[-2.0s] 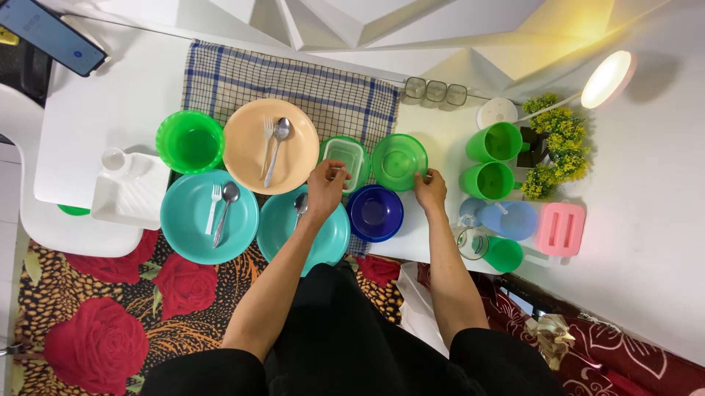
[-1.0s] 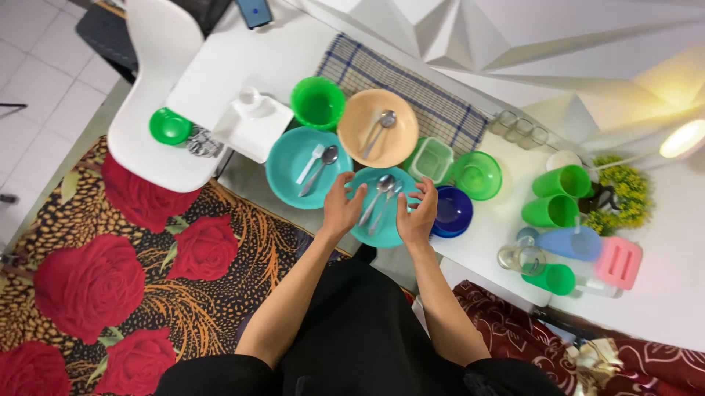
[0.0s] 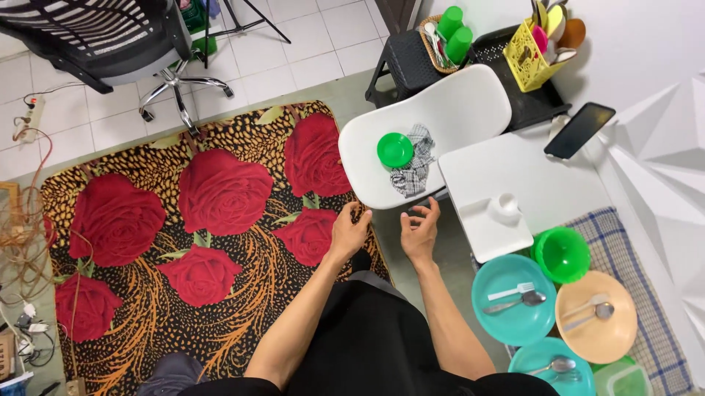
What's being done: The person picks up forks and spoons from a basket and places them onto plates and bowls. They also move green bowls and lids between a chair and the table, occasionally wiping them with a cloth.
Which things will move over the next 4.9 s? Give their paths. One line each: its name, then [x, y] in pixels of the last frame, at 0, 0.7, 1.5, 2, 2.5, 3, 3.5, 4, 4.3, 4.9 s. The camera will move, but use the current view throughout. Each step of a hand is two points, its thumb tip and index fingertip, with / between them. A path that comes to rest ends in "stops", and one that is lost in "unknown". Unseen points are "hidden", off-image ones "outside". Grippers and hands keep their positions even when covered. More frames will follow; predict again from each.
white plastic spoon: hidden hidden [398, 4] [398, 4] [398, 4] [398, 4] [398, 4] [398, 4] outside outside
left hand: [370, 210]/[355, 200] [313, 99]/[307, 96] outside outside outside outside outside outside outside outside
right hand: [404, 215]/[431, 197] [343, 99]/[356, 86] outside outside outside outside outside outside outside outside

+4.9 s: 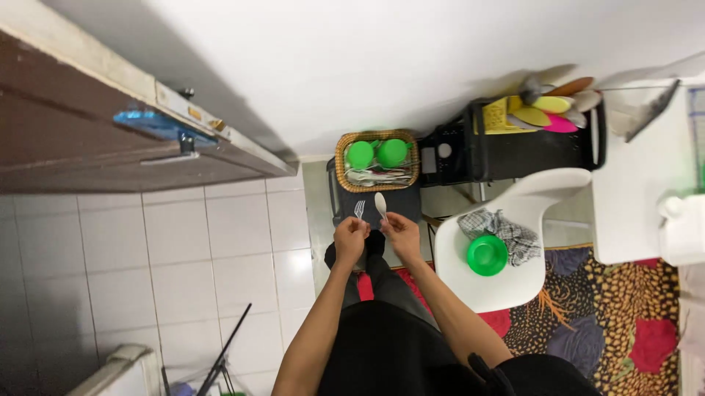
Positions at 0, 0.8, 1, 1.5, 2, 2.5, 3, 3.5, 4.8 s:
clear plastic fork: [359, 215] [515, 341] outside outside [687, 383] outside outside outside outside
white plastic spoon: [383, 211] [500, 369] outside outside [689, 389] outside outside outside outside
left hand: [364, 218]/[367, 222] [529, 375]/[525, 375] outside outside outside outside outside outside outside
right hand: [385, 222]/[386, 215] [535, 387]/[535, 384] outside outside outside outside outside outside outside

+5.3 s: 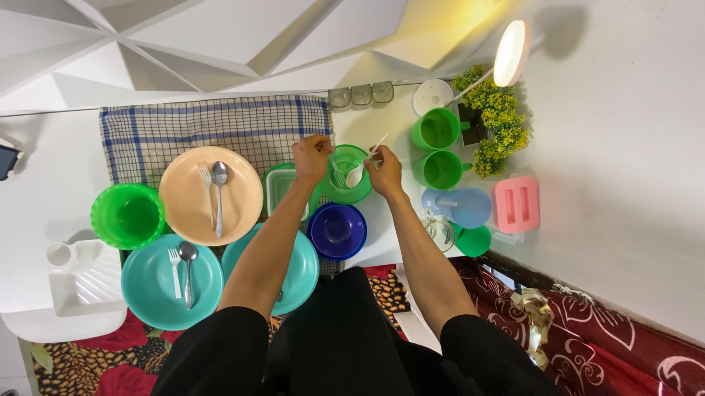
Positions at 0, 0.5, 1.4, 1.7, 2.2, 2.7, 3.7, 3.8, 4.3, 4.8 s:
white plastic spoon: [365, 163] [363, 165] [358, 176] [358, 176] [358, 176] [358, 176] hidden hidden hidden hidden
left hand: [329, 146]/[327, 138] [333, 150]/[324, 134] [273, 231]/[256, 220] [186, 309]/[169, 302] outside outside outside outside outside outside
right hand: [366, 162]/[372, 151] [365, 161]/[373, 149] [297, 241]/[313, 206] [226, 307]/[229, 268] outside/[111, 382] outside outside outside outside outside

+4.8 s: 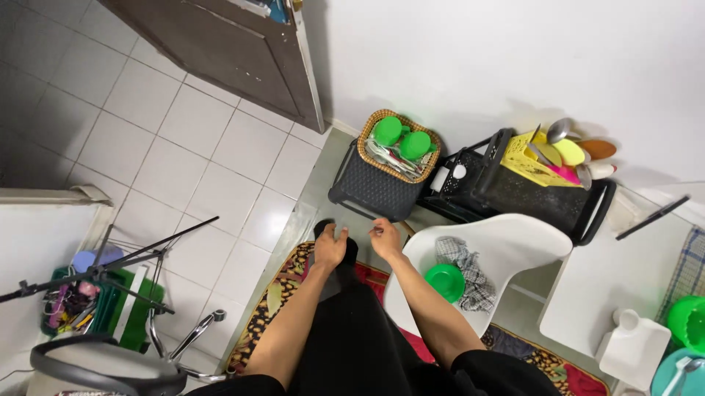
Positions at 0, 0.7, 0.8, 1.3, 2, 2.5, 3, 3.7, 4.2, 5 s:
white plastic fork: hidden [364, 173] [362, 174] [367, 176] [348, 206] [346, 213] [345, 216] [392, 272] [446, 366] outside
cream plastic spoon: hidden hidden hidden hidden [375, 163] [381, 162] [389, 175] [408, 285] [471, 394] outside
left hand: [345, 229]/[333, 224] [322, 217]/[315, 215] [322, 221]/[315, 220] [350, 209]/[340, 207] [361, 200]/[364, 207] [356, 209]/[359, 218] [355, 220]/[357, 224] [402, 299]/[403, 297] outside outside
right hand: [371, 227]/[375, 218] [373, 187]/[375, 177] [371, 181]/[373, 175] [382, 179]/[383, 175] [388, 194]/[393, 189] [406, 176]/[404, 172] [407, 196]/[408, 193] [401, 322]/[404, 317] outside outside

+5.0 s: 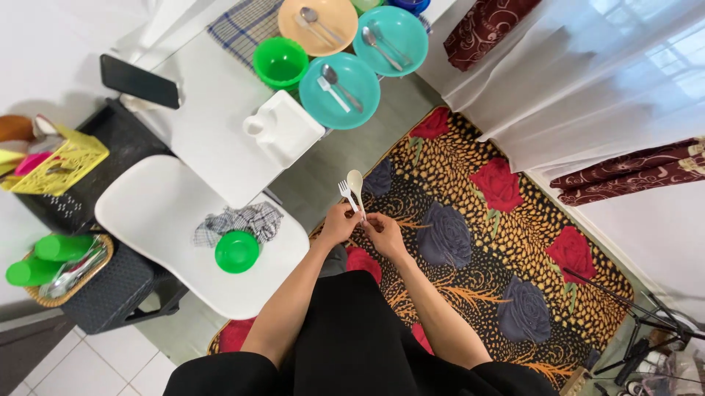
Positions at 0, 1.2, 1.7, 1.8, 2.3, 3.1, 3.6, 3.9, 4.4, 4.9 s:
white plastic fork: [349, 198] outside outside outside outside outside outside stops
cream plastic spoon: [358, 194] outside outside outside outside outside outside outside stops
left hand: [361, 212]/[361, 213] outside/[383, 2] outside outside outside outside outside outside [397, 13]/[379, 17] [386, 178]/[372, 187]
right hand: [363, 222]/[362, 221] outside outside outside outside outside outside outside [408, 12]/outside [392, 157]/[370, 138]

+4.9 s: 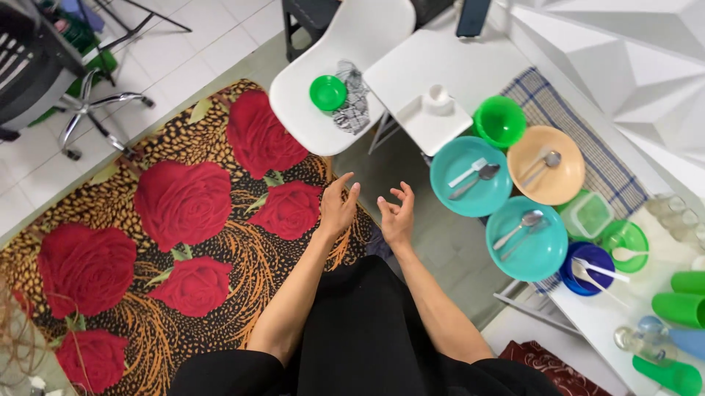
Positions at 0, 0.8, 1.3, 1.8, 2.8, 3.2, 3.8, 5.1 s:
left hand: [356, 184]/[350, 174] [263, 105]/[257, 100] [209, 23]/[210, 21] outside outside outside outside outside
right hand: [381, 200]/[402, 183] [278, 111]/[295, 92] [235, 40]/[255, 26] outside outside outside outside outside

